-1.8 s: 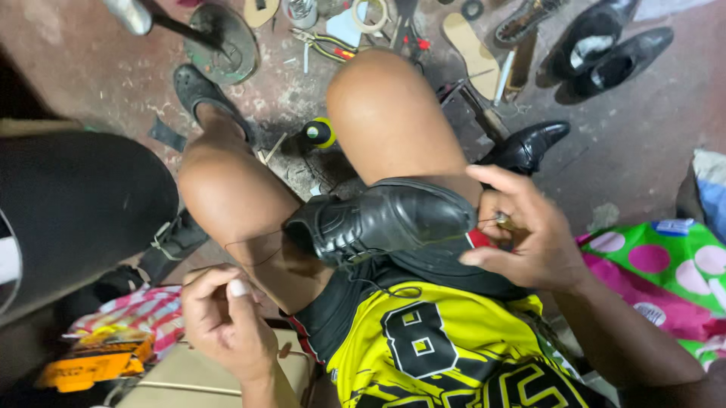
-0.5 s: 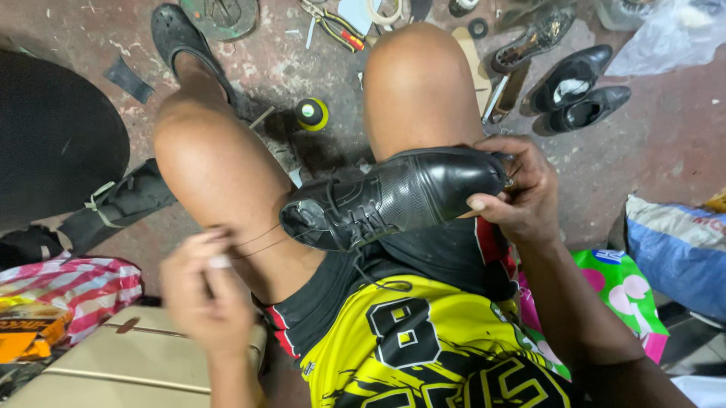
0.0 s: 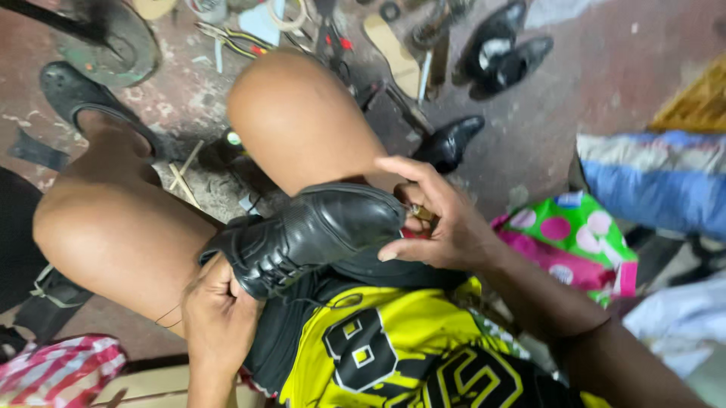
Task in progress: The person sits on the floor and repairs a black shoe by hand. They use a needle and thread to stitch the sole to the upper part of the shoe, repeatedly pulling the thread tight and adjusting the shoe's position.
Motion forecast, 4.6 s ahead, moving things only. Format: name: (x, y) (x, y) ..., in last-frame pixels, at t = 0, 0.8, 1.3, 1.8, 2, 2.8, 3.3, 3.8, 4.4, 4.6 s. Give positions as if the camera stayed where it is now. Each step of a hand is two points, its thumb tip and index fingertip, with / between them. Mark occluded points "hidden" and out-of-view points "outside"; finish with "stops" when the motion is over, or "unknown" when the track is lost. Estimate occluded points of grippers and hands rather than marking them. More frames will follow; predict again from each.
black lace-up leather shoe: (304, 236) (297, 233) (298, 239) (304, 233) (278, 236) (323, 246) (301, 235) (311, 238) (302, 262) (304, 252)
brass-handled stitching awl: (421, 212) (410, 204) (402, 198) hidden hidden hidden hidden hidden (386, 202) (373, 192)
black stitching thread: (167, 316) (176, 327) (165, 343) (160, 326) stops
left hand: (258, 272)/(254, 267) (258, 276)/(248, 273) (266, 295)/(270, 286) (293, 295)/(254, 270) (368, 249)/(330, 198) (273, 277)/(254, 258) (261, 285)/(290, 240) (265, 270)/(306, 215) (211, 265)/(286, 220) (214, 263)/(299, 215)
right hand: (390, 256)/(388, 165) (359, 245)/(351, 174) (358, 221)/(357, 181) (397, 232)/(409, 206) (423, 191)/(421, 210) (366, 227)/(370, 201) (386, 173)/(361, 174) (389, 173)/(357, 174) (358, 223)/(328, 190) (346, 206)/(333, 191)

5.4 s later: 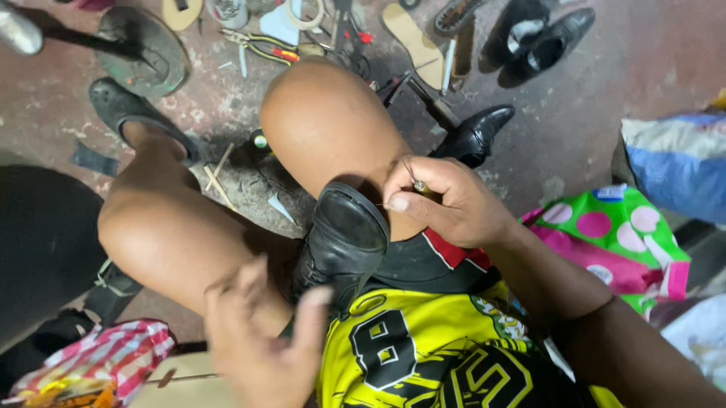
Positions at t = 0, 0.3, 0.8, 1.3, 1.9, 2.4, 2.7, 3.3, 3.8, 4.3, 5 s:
black lace-up leather shoe: (340, 249) (345, 244) (333, 255) (329, 252) (326, 256) (326, 255) (327, 255) (330, 256) (333, 257) (334, 260) (333, 253)
brass-handled stitching awl: (423, 188) (436, 193) (378, 234) (384, 236) (390, 239) (391, 236) (393, 233) (394, 231) (397, 232) (398, 232) hidden
black stitching thread: (380, 205) hidden hidden hidden hidden hidden hidden hidden hidden hidden (323, 243)
left hand: (323, 289)/(272, 267) (376, 236)/(338, 171) (342, 259)/(336, 201) (342, 265)/(329, 202) (345, 269)/(328, 201) (346, 271)/(327, 202) (348, 272)/(329, 203) (351, 277)/(332, 205) (355, 278)/(336, 207) (358, 280)/(341, 210) (359, 274)/(338, 207)
right hand: (397, 200)/(395, 204) (423, 200)/(417, 214) (369, 230)/(383, 247) (393, 229)/(371, 219) (364, 243)/(354, 234) (364, 243)/(355, 232) (362, 241)/(354, 233) (368, 241)/(358, 233) (368, 242)/(360, 236) (373, 245)/(364, 238) (443, 237)/(435, 231)

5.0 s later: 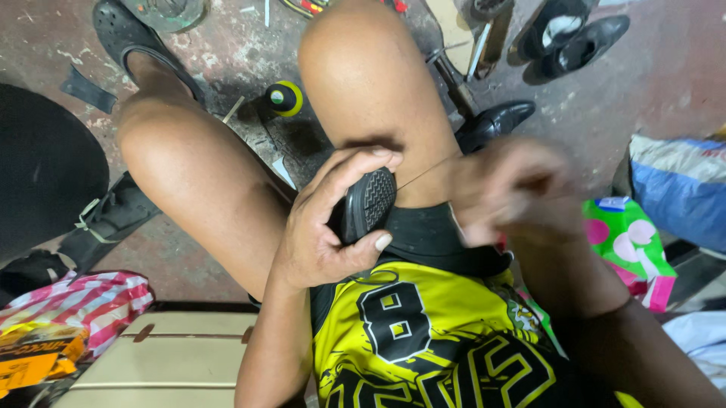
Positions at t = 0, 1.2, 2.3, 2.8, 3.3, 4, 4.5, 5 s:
black lace-up leather shoe: (368, 210) (389, 226) (419, 203) (417, 197) (402, 207) (383, 218) (365, 229) (350, 251)
brass-handled stitching awl: hidden (496, 137) (521, 108) (518, 117) (513, 122) hidden hidden (382, 221)
left hand: (392, 235)/(380, 159) (283, 249)/(256, 195) (290, 257)/(286, 250) (330, 257)/(323, 251) (313, 296)/(305, 270) (295, 235)/(368, 177) (292, 240)/(374, 181) (264, 260)/(338, 190)
right hand: (490, 204)/(482, 197) (471, 159)/(442, 131) (518, 124)/(474, 98) (514, 134)/(473, 104) (501, 140)/(464, 109) (469, 195)/(422, 159) (408, 250)/(392, 179) (376, 298)/(340, 204)

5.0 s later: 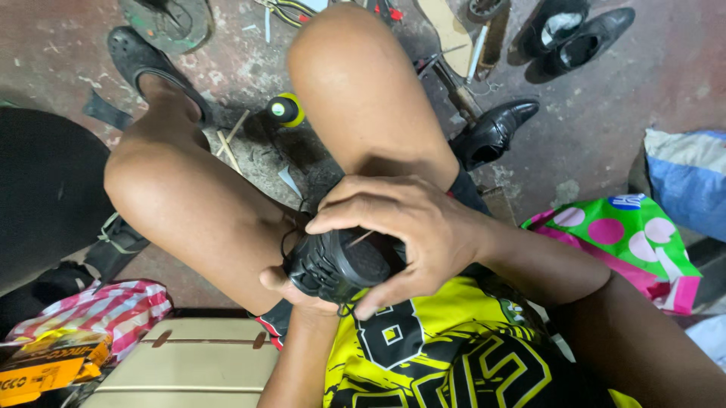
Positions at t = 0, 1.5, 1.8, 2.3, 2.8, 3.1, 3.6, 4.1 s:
black lace-up leather shoe: (344, 263) (306, 270) (306, 267) (309, 264) (365, 230) (374, 225) (380, 225) (367, 195)
brass-handled stitching awl: (369, 235) (406, 239) (403, 238) (399, 237) (395, 236) hidden hidden hidden
left hand: (263, 272)/(335, 203) (254, 301)/(294, 197) (252, 300)/(303, 190) (273, 306)/(307, 190) (374, 253)/(363, 175) (396, 242)/(383, 175) (300, 250)/(298, 246) (370, 159)/(369, 162)
right hand: (365, 310)/(327, 220) (375, 236)/(355, 219) (347, 258)/(311, 253) (356, 264)/(315, 258) (445, 267)/(402, 231) (450, 258)/(410, 221) (484, 248)/(450, 213) (426, 228)/(401, 222)

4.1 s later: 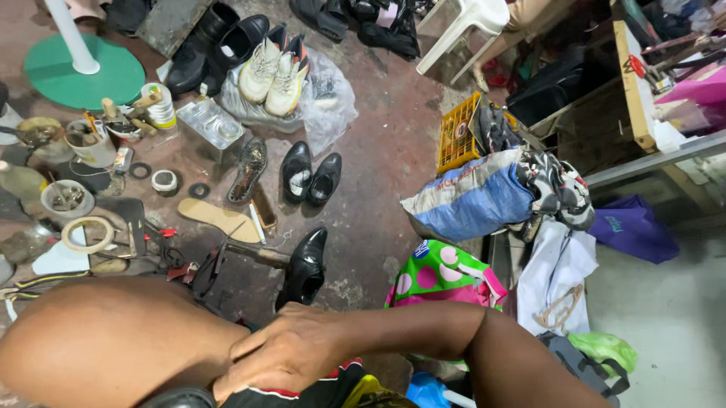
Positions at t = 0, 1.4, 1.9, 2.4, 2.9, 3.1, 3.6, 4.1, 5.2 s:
black lace-up leather shoe: (179, 400) outside outside outside outside outside outside outside outside
left hand: (192, 351)/(197, 352) outside outside outside outside outside outside outside outside
right hand: (257, 384)/(229, 398) (288, 350)/(253, 359) (285, 348)/(247, 363) (273, 349)/(249, 355) (270, 346)/(250, 351) (270, 344)/(249, 348) (268, 341)/(246, 352) (271, 348)/(247, 350) (257, 362)/(253, 358)

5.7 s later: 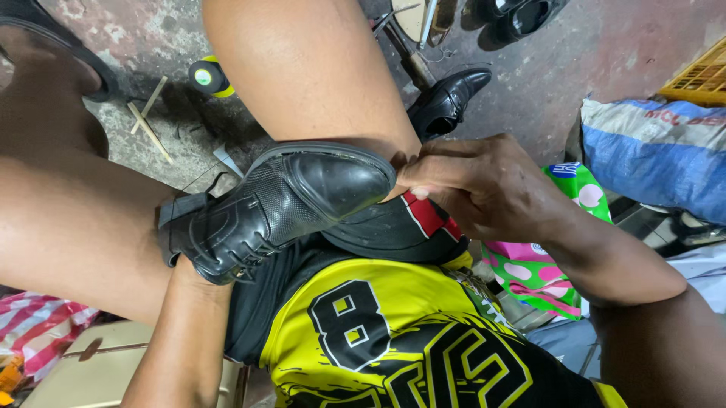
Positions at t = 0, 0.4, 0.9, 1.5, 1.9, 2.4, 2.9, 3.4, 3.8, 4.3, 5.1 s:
black lace-up leather shoe: (276, 206) (272, 200) (269, 200) (284, 195) (262, 195) (255, 192) (279, 181) (296, 177) (325, 185) (286, 194) (287, 224)
black stitching thread: hidden hidden hidden hidden (151, 257) (100, 289) hidden hidden hidden hidden hidden
left hand: (251, 181)/(250, 164) (253, 182)/(252, 163) (252, 183)/(251, 162) (228, 287)/(225, 252) (129, 310)/(151, 305) (13, 336)/(32, 339) (242, 259)/(239, 217) (257, 256)/(250, 236) (290, 184)/(286, 176) (272, 263)/(269, 256) (299, 252)/(307, 216)
right hand: (425, 187)/(397, 180) (426, 182)/(401, 164) (400, 184)/(386, 173) (416, 172)/(412, 161) (309, 291)/(257, 270) (294, 242)/(282, 236) (320, 234)/(314, 226) (298, 279)/(276, 260) (296, 282)/(250, 256) (285, 327)/(287, 308) (373, 217)/(363, 147)

